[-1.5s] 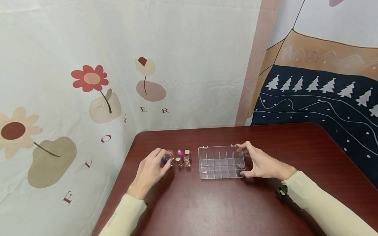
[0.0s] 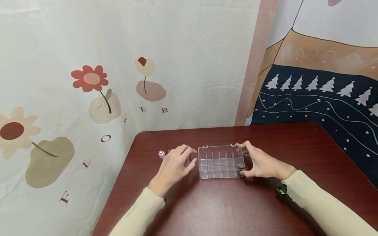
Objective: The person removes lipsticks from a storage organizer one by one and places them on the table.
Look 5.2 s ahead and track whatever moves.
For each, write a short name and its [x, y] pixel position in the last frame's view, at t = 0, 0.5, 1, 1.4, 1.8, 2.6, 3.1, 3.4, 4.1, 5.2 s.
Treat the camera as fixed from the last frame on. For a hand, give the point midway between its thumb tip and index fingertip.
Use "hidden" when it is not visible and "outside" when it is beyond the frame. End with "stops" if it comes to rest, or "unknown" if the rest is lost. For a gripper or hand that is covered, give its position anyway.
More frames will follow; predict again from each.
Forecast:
black lipstick with clear cap: [241, 168] [241, 168] [241, 168] [241, 168] [240, 166] [238, 164] [233, 162] [224, 160] [190, 161] [164, 163]
left hand: [189, 156] [208, 159] [224, 164] [234, 165] [236, 166] [236, 163] [231, 161] [220, 158] [183, 157] [155, 162]

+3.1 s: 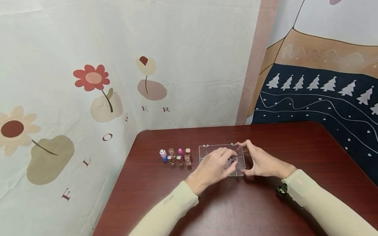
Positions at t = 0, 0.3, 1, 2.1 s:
black lipstick with clear cap: [234, 161] [224, 158] [190, 159] [165, 162]
left hand: [231, 160] [220, 157] [183, 156] [156, 161]

